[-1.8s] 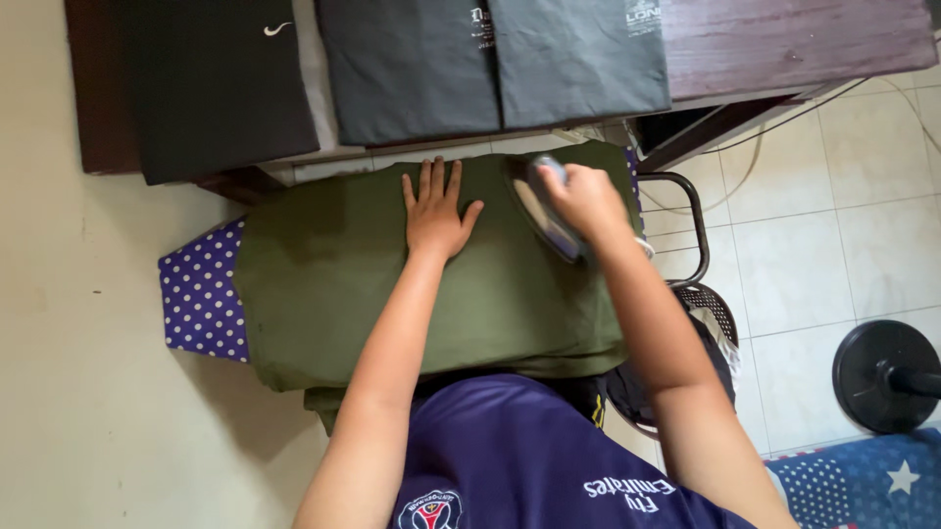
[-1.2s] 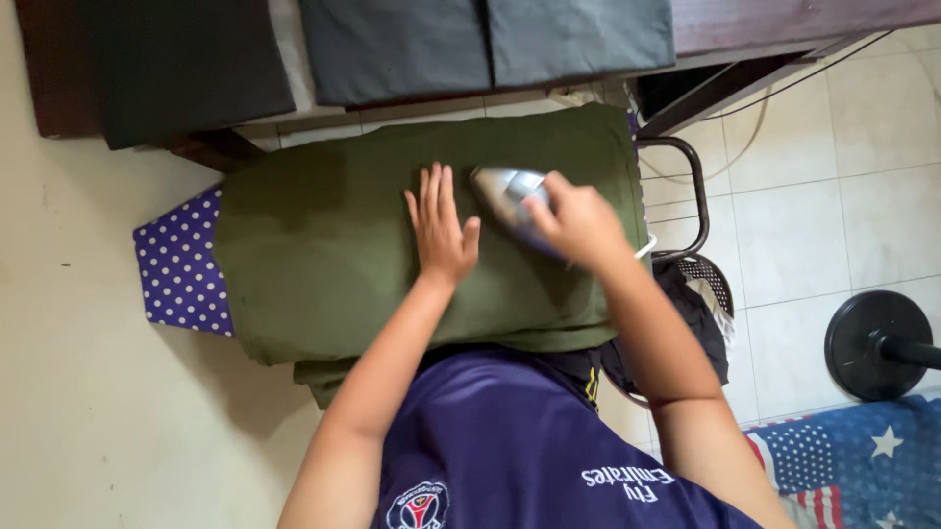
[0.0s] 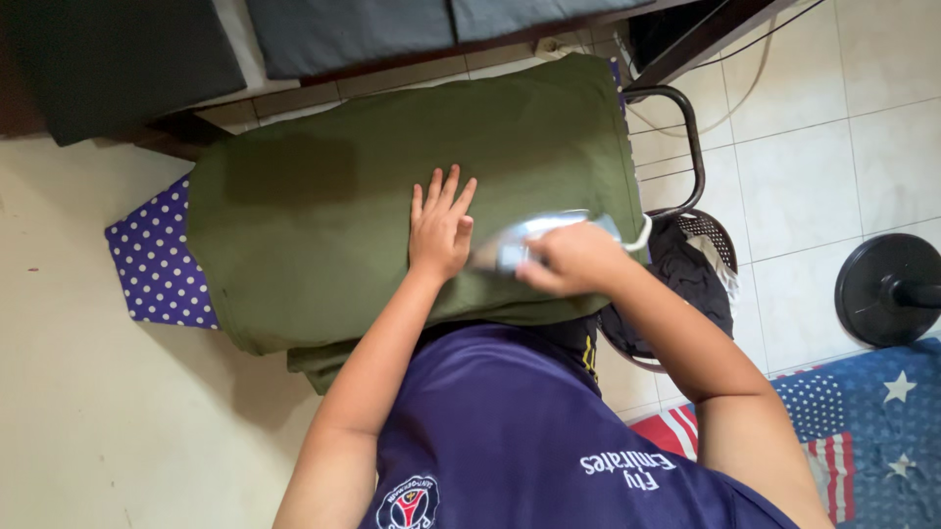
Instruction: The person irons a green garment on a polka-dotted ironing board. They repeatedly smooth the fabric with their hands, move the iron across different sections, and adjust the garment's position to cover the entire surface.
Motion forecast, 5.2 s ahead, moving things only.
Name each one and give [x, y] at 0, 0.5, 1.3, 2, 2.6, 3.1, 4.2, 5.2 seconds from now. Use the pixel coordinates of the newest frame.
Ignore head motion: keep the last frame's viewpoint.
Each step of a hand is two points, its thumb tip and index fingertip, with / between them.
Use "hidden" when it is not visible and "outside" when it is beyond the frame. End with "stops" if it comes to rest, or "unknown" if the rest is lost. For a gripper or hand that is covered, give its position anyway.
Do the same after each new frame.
clothes iron: [541, 247] [522, 266] [575, 233] [592, 202] [569, 195] [580, 146] [530, 120] [580, 148]
left hand: [473, 216]/[474, 179] [459, 214]/[475, 180] [492, 232]/[484, 186] [493, 227]/[482, 177] [506, 204]/[486, 154] [487, 155]/[464, 107] [483, 138]/[460, 86] [510, 141]/[495, 93]
right hand: [522, 281]/[537, 262] [498, 294]/[520, 279] [569, 237]/[590, 235] [590, 195]/[603, 197] [556, 188]/[576, 183] [572, 112]/[586, 123] [521, 74]/[540, 92] [577, 94]/[590, 120]

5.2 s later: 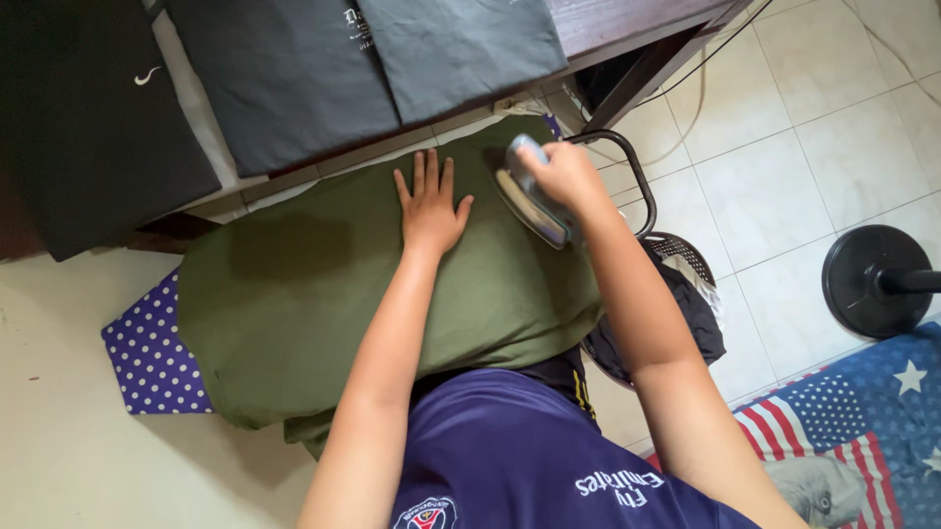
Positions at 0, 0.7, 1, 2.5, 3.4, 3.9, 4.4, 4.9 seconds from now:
clothes iron: [535, 195] [505, 186] [464, 211] [548, 252] [545, 215] [577, 177] [514, 185] [616, 151]
left hand: [469, 198]/[447, 159] [460, 196]/[423, 151] [447, 192]/[409, 150] [496, 281]/[462, 237] [507, 210]/[475, 165] [510, 214]/[475, 171] [505, 214]/[462, 167] [511, 211]/[476, 169]
right hand: [521, 149]/[539, 167] [492, 161]/[507, 158] [438, 186]/[459, 184] [544, 246]/[560, 247] [544, 206]/[554, 209] [570, 132]/[579, 145] [498, 155]/[515, 161] [632, 124]/[627, 127]

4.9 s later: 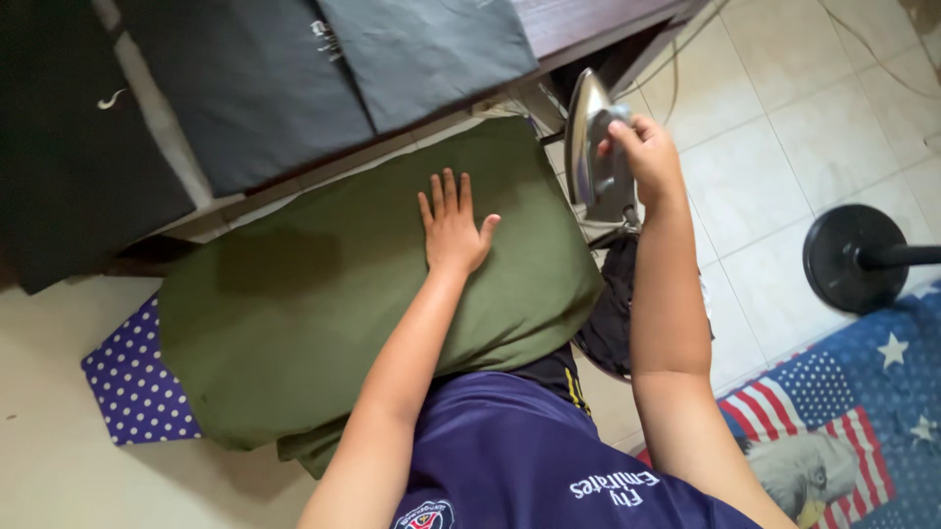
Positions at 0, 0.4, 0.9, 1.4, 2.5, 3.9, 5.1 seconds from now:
clothes iron: [598, 150] [600, 147] [608, 166] [593, 176] [603, 206] stops
olive green T-shirt: [382, 288] [382, 288] [382, 288] [382, 288] [382, 288] [372, 293] [376, 341]
right hand: [613, 124]/[608, 127] [639, 144]/[634, 150] [645, 191]/[641, 185] [633, 187]/[618, 207] [518, 215]/[531, 186] [515, 111]/[515, 104] [539, 196]/[553, 199]

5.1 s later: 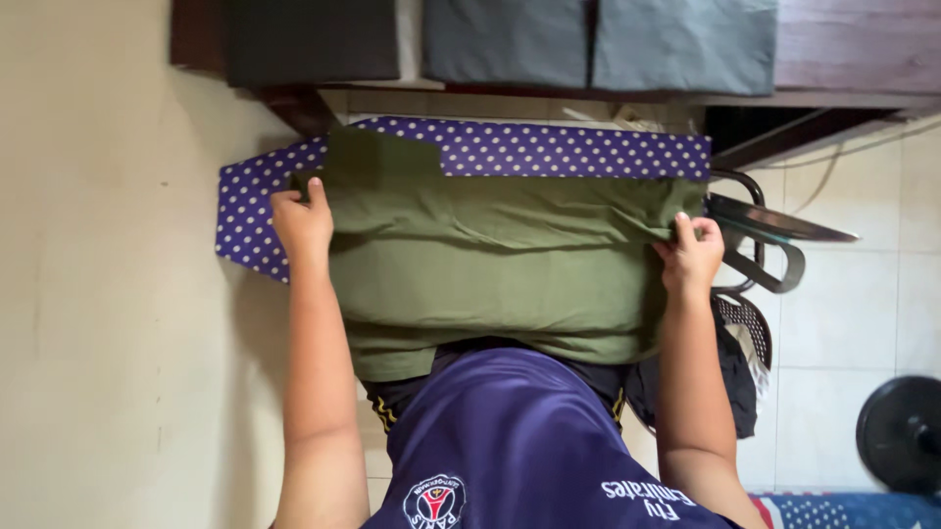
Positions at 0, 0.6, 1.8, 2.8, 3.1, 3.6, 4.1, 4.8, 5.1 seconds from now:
left hand: [313, 179]/[297, 194] [301, 168]/[299, 179] [264, 148]/[267, 160] [298, 148]/[285, 154] [286, 144]/[278, 155] [280, 138]/[284, 149] [286, 137]/[289, 151] [294, 164]/[291, 155] [328, 190]/[312, 162]
right hand: [681, 212]/[691, 221] [687, 240]/[704, 222] [692, 168]/[698, 166] [632, 208]/[660, 187] [630, 219]/[667, 189] [648, 172]/[656, 162] [675, 152]/[703, 159] [593, 187]/[615, 155] [444, 147]/[440, 134]

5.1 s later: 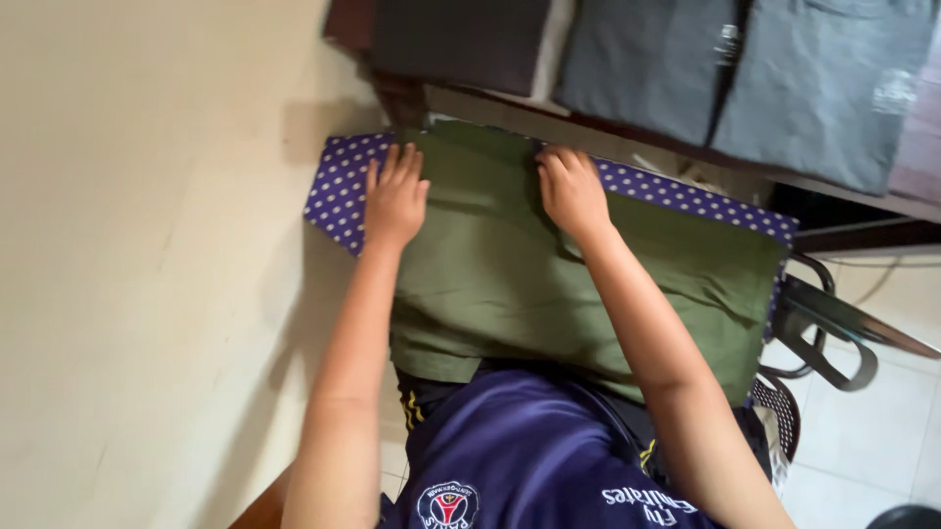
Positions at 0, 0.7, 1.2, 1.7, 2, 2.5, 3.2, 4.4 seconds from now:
left hand: [425, 182]/[417, 153] [406, 172]/[417, 156] [415, 178]/[420, 160] [502, 220]/[502, 197] [510, 274]/[507, 212] [434, 281]/[420, 203] [401, 129]/[393, 134] [435, 218]/[393, 180]
right hand: [544, 171]/[544, 157] [491, 206]/[490, 202] [445, 318]/[428, 292] [535, 204]/[535, 194] [525, 240]/[525, 191] [511, 222]/[514, 193] [492, 244]/[485, 187] [490, 274]/[484, 190]

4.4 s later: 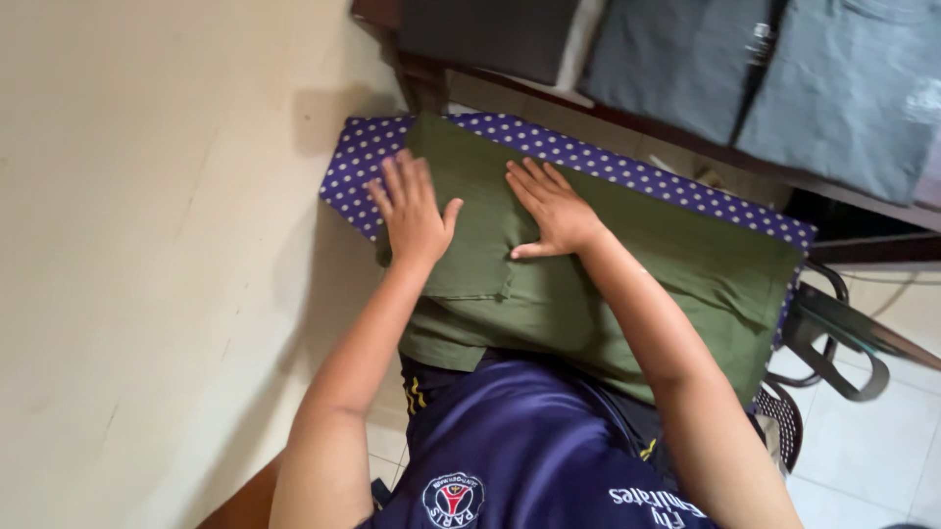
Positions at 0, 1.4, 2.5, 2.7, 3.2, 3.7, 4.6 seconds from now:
olive green T-shirt: [585, 267] [541, 241] [537, 233] [535, 233] [551, 234] [549, 239] [536, 236]
left hand: [458, 200]/[417, 160] [651, 270]/[679, 223] [657, 274]/[685, 223] [659, 273]/[688, 221] [655, 275]/[684, 223] [656, 262]/[682, 213] [657, 262]/[681, 207]
right hand: [512, 259]/[510, 174] [744, 198]/[747, 213] [733, 278]/[742, 296] [723, 271]/[737, 287] [752, 278]/[775, 282] [700, 252]/[718, 245] [730, 238]/[747, 238]

